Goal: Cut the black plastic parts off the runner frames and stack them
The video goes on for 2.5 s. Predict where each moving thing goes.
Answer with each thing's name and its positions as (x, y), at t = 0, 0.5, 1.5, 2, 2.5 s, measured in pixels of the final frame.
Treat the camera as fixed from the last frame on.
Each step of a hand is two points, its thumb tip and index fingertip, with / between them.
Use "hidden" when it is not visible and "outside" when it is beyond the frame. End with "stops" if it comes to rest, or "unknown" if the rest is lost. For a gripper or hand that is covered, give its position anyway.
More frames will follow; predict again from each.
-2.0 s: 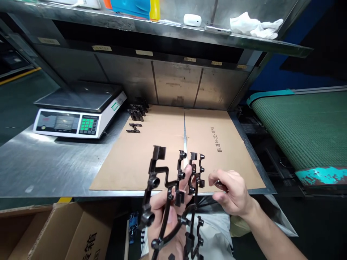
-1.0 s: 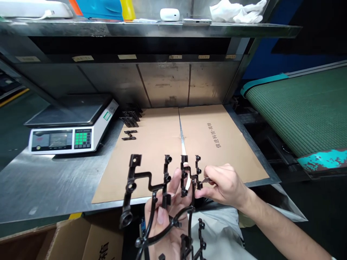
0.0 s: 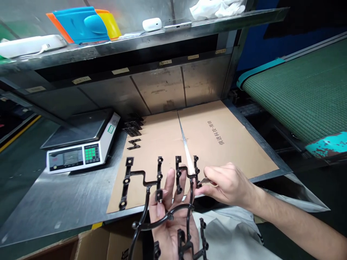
black plastic runner frame: (164, 218) (164, 216) (160, 215) (155, 199) (177, 190)
slim silver utility knife: (205, 181) (204, 184) (201, 188) (219, 185) (221, 200)
left hand: (155, 201)/(160, 195) (158, 201)/(157, 191) (153, 200)/(162, 195) (155, 191)/(159, 187) unknown
right hand: (197, 192)/(213, 188) (196, 192)/(211, 189) (194, 195)/(210, 191) (207, 183)/(206, 198) (203, 185)/(200, 178)

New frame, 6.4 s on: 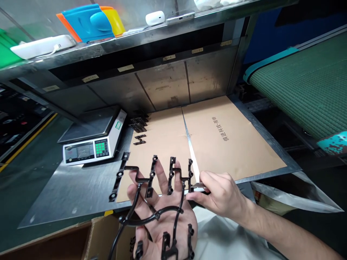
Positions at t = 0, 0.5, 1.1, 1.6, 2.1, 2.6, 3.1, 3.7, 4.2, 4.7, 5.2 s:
black plastic runner frame: hidden (157, 209) (178, 163) (180, 159) (184, 161) (190, 175) (191, 179) (191, 180) (190, 176) (183, 170) (182, 162)
slim silver utility knife: (200, 189) (198, 189) (229, 157) (225, 147) (232, 147) stops
right hand: (189, 201)/(204, 194) (189, 197)/(202, 195) (233, 164)/(228, 158) (237, 153)/(232, 143) (279, 180)/(280, 175) (206, 175)/(200, 161) (206, 179)/(200, 162) (207, 179)/(201, 163) (210, 174)/(203, 160) (210, 179)/(202, 162) (208, 182)/(197, 166)

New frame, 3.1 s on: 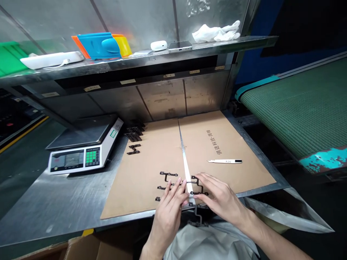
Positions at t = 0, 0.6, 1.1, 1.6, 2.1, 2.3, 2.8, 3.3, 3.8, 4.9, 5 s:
black plastic runner frame: (183, 194) (184, 195) (183, 191) (176, 184) (175, 175) (175, 176) (176, 178) (177, 182) stops
stack of black plastic parts: hidden hidden hidden (203, 189) (199, 189) (199, 190) (197, 192) (199, 196) (198, 198) (206, 186) (207, 185)
left hand: (181, 201)/(191, 194) (184, 202)/(192, 198) (184, 197)/(190, 192) (180, 186)/(185, 185) (185, 176)/(189, 177) (184, 176)/(189, 177) (185, 180)/(192, 179) (185, 186)/(191, 185) (184, 189)/(192, 185) (173, 194)/(174, 187) (174, 193)/(175, 187)
right hand: (198, 194)/(194, 176) (200, 194)/(194, 177) (203, 189)/(196, 174) (202, 195)/(196, 176) (200, 197)/(191, 180) (201, 199)/(190, 181) (202, 200)/(191, 184) (202, 204)/(191, 188) (201, 205)/(190, 190) (207, 192)/(206, 175) (206, 191)/(206, 174)

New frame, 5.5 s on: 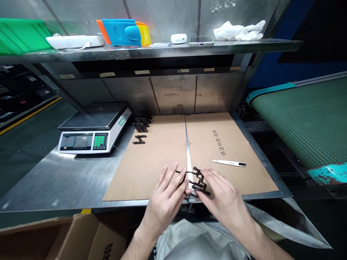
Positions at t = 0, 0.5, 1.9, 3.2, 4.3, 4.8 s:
black plastic runner frame: (183, 178) (187, 182) (184, 190) (175, 174) (180, 175) (180, 177)
stack of black plastic parts: (201, 183) (200, 183) (199, 191) (197, 197) (195, 202) (194, 205)
left hand: (184, 191)/(191, 182) (188, 194)/(194, 195) (183, 205)/(186, 205) (178, 180)/(180, 183) (181, 184)/(185, 186) (182, 187)/(186, 189)
right hand: (202, 189)/(200, 172) (202, 190)/(197, 173) (204, 198)/(198, 181) (201, 204)/(192, 188) (201, 209)/(187, 194) (198, 212)/(187, 198)

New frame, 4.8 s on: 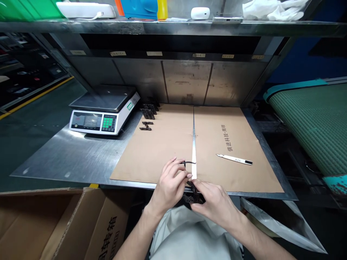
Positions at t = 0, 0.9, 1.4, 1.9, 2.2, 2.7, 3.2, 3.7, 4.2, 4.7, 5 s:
black plastic runner frame: (185, 166) (169, 166) (211, 193) (301, 207) hidden hidden hidden hidden hidden hidden hidden
stack of black plastic parts: (195, 194) (204, 185) (258, 190) outside (295, 253) (197, 185) (184, 160) (187, 153) (185, 153) (189, 153) (191, 153)
left hand: (186, 175)/(190, 178) (168, 173)/(171, 176) (211, 187)/(212, 197) (307, 218)/(304, 215) (293, 255)/(285, 234) (192, 192)/(197, 175) (175, 161)/(173, 145) (179, 149)/(178, 135) (177, 158)/(175, 139) (185, 161)/(177, 146) (193, 167)/(182, 154)
right hand: (199, 201)/(189, 186) (207, 191)/(204, 174) (253, 193)/(264, 180) outside (282, 247)/(291, 245) (206, 190)/(203, 180) (192, 167)/(193, 154) (199, 160)/(203, 147) (198, 161)/(199, 147) (202, 156)/(200, 147) (190, 174)/(199, 145)

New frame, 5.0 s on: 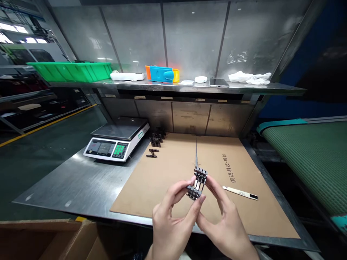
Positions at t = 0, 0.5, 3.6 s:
stack of black plastic parts: (197, 183) (208, 190) hidden
left hand: (199, 199)/(190, 185) (175, 196)/(173, 187) unknown
right hand: (196, 206)/(203, 176) (218, 195)/(202, 189) outside

